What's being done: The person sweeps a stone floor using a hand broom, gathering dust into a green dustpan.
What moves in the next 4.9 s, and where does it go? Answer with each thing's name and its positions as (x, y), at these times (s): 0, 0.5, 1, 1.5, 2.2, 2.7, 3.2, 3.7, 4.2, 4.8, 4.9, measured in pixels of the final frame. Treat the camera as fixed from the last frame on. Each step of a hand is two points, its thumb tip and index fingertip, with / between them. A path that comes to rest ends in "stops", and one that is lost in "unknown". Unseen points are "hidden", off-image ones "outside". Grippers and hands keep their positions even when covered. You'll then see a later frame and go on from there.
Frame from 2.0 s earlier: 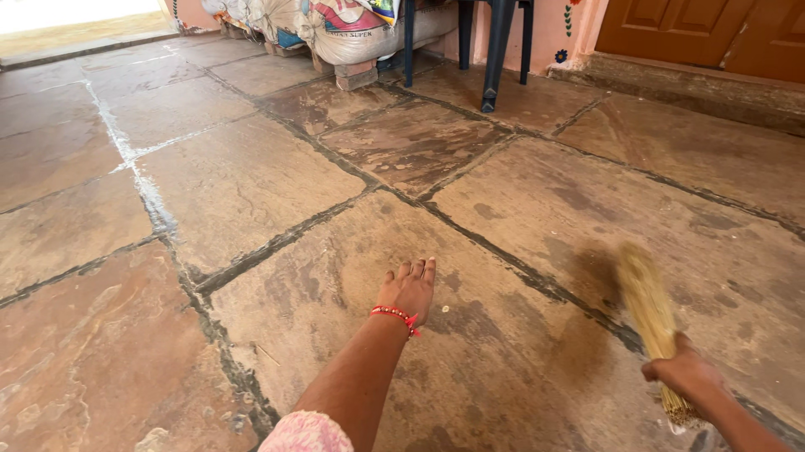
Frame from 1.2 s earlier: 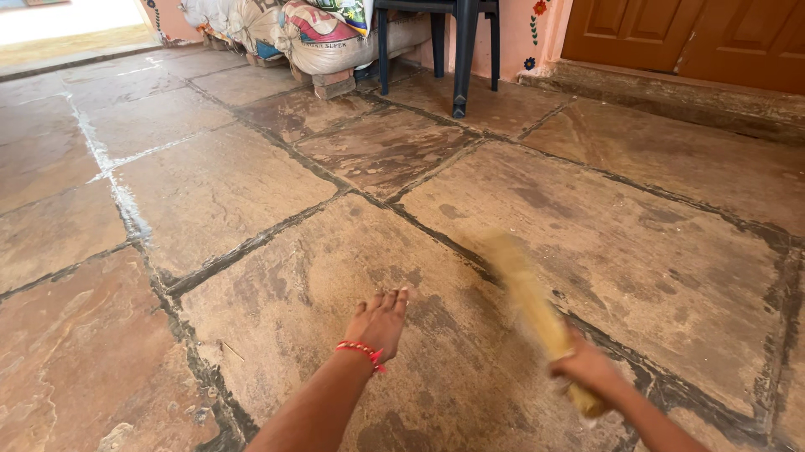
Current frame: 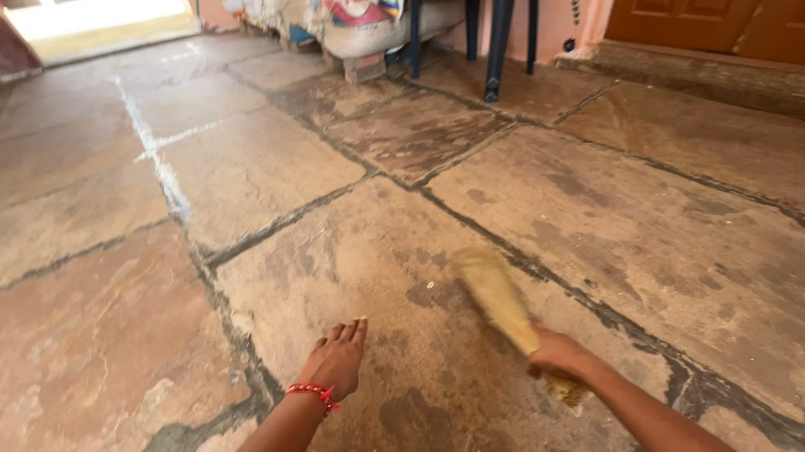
straw hand broom: (513, 320) (480, 287) (363, 340) (343, 308) (277, 320) (290, 290) (275, 283) (264, 314) (220, 373) (242, 404) (298, 358)
left hand: (342, 361)/(360, 314) (295, 351)/(313, 305) (257, 361)/(272, 311) (234, 359)/(248, 320) (180, 368)/(190, 356) (157, 377)/(167, 370) (128, 379)/(140, 374) (109, 419)/(120, 414) (100, 400)/(110, 389) (165, 448)/(170, 440) (175, 448)/(177, 443)
right hand: (538, 375)/(532, 317) (488, 338)/(504, 289) (401, 384)/(389, 331) (356, 353)/(362, 314) (305, 363)/(308, 317) (288, 341)/(294, 298) (262, 342)/(272, 297) (270, 359)/(292, 312) (247, 415)/(259, 354) outside/(289, 378) (304, 418)/(332, 347)

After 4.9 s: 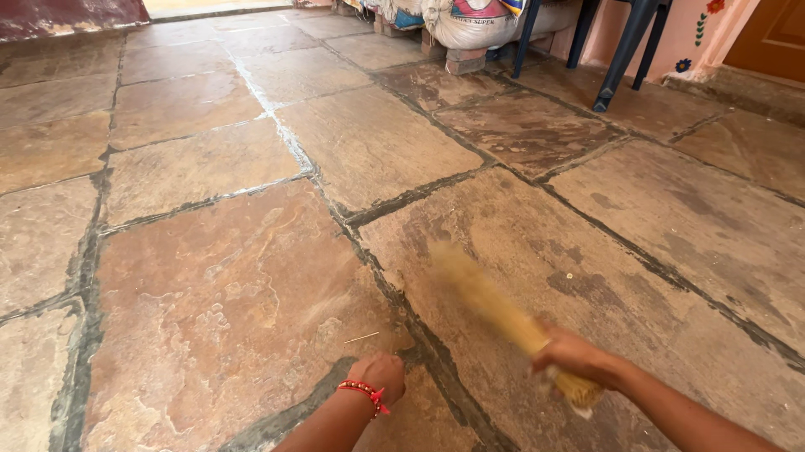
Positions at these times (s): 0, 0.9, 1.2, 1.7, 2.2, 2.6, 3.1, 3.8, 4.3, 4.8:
straw hand broom: (513, 324) (442, 302) (450, 358) (497, 345) (603, 434) (619, 406) (671, 363) (682, 367) outside outside
left hand: (393, 386)/(387, 383) (452, 340)/(439, 344) (438, 406)/(416, 368) (477, 394)/(465, 359) (540, 449)/(554, 418) (578, 442)/(573, 423) (634, 406)/(623, 371) (665, 424)/(641, 379) outside outside
right hand: (537, 376)/(538, 320) (468, 381)/(470, 361) (577, 397)/(575, 395) outside/(694, 443) outside outside outside outside outside outside

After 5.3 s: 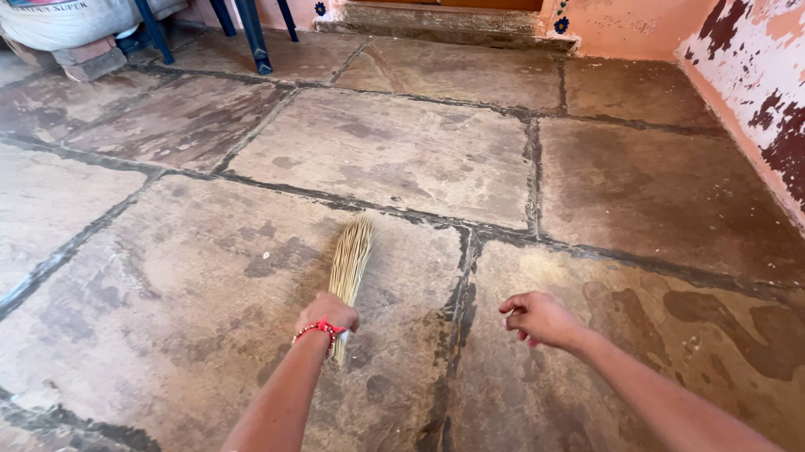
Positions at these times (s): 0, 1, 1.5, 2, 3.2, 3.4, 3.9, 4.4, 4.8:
straw hand broom: (346, 282) (464, 300) (410, 261) (515, 298) (488, 211) (472, 216) (578, 254) (584, 222) (618, 210)
left hand: (355, 328)/(324, 304) (462, 353)/(443, 327) (425, 302)/(401, 290) (498, 341)/(488, 302) (488, 246)/(474, 224) (470, 251)/(455, 222) (537, 287)/(551, 244) (563, 257)/(566, 225) (595, 249)/(593, 207)
right hand: (511, 325)/(502, 311) (518, 284)/(506, 279) (523, 252)/(515, 249) (558, 253)/(550, 251) (645, 289)/(641, 281) (669, 297)/(664, 291) (660, 271)/(656, 269) (688, 260)/(682, 257) (715, 252)/(707, 251)

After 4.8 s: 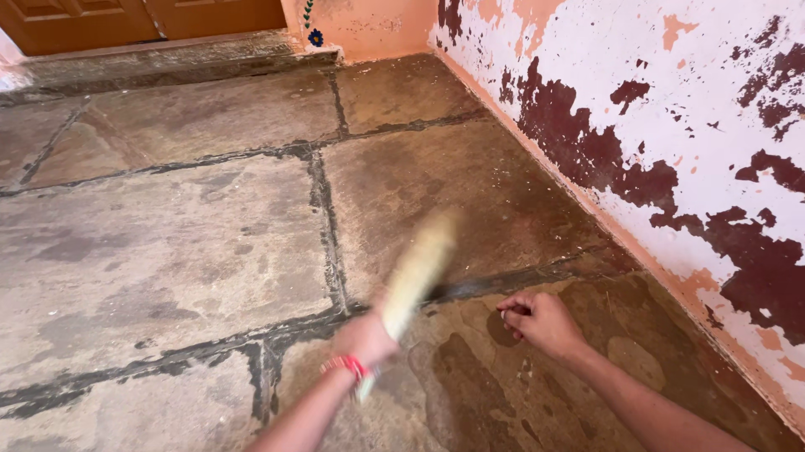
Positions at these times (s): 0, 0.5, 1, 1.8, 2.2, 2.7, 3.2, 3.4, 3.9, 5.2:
straw hand broom: (405, 295) (466, 296) (409, 310) (406, 315) (471, 356) (480, 277) (473, 224) (504, 235) (555, 244) (620, 420)
left hand: (393, 360)/(381, 295) (451, 341)/(445, 292) (393, 369)/(382, 300) (411, 374)/(393, 310) (446, 409)/(454, 334) (465, 314)/(460, 267) (462, 253)/(455, 211) (494, 267)/(489, 223) (523, 271)/(526, 237) (554, 426)/(580, 388)
right hand: (506, 315)/(500, 312) (547, 324)/(539, 317) (559, 282)/(550, 275) (512, 275)/(503, 271) (520, 281)/(511, 274) (542, 268)/(535, 260) (575, 268)/(568, 262) (601, 294)/(594, 288) (634, 334)/(627, 328) (690, 447)/(685, 435)

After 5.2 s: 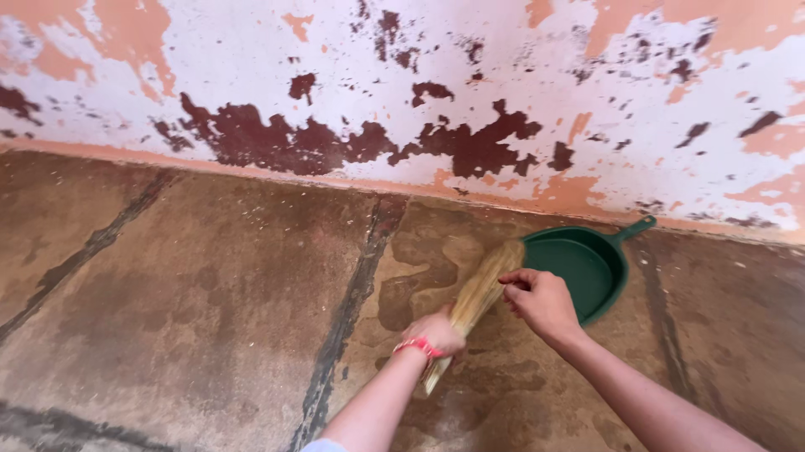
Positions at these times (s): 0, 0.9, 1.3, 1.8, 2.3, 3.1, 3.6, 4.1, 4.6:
straw hand broom: (472, 305) (508, 352) (492, 383) (638, 359) (589, 366) (464, 283) (659, 329) (595, 331) (656, 356)
green plastic dustpan: (579, 267) (579, 267) (579, 267) (684, 277) (750, 313) stops
left hand: (452, 353)/(439, 310) (524, 400)/(487, 335) (484, 424)/(466, 384) (477, 370)/(447, 302) (516, 334)/(494, 276) (472, 249)/(460, 212) (470, 265)/(463, 230) (489, 284)/(486, 248) (497, 279)/(494, 244)
right hand: (512, 287)/(503, 281) (535, 373)/(538, 387) (499, 429)/(515, 396) (623, 404)/(664, 380) (596, 410)/(609, 363) (467, 324)/(469, 292) (648, 371)/(668, 332) (599, 382)/(615, 339) (633, 401)/(671, 371)

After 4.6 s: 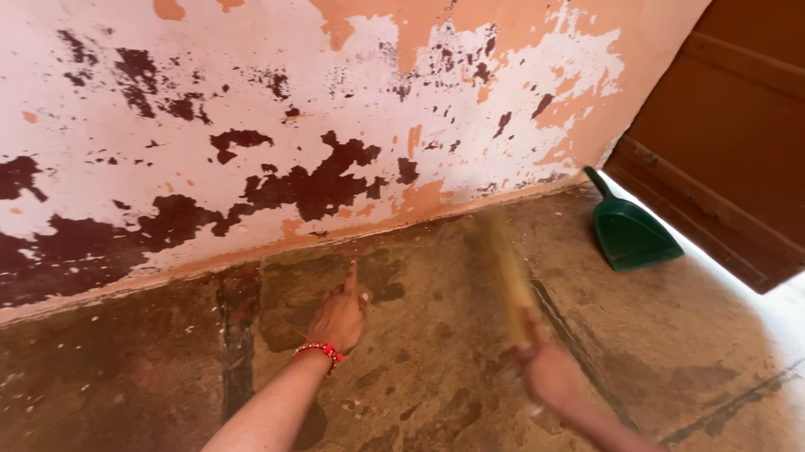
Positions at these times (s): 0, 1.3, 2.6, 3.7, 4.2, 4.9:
straw hand broom: (517, 301) (600, 356) (465, 286) (583, 282) (525, 343) (568, 435)
left hand: (366, 296)/(351, 260) (487, 283)/(488, 242) (469, 279)/(450, 240) (526, 260)/(522, 227) (546, 286)/(549, 255) (559, 352)/(561, 325)
right hand: (515, 349)/(531, 308) (613, 415)/(618, 367) (492, 327)/(473, 291) (582, 320)/(596, 283) (549, 406)/(543, 358) outside

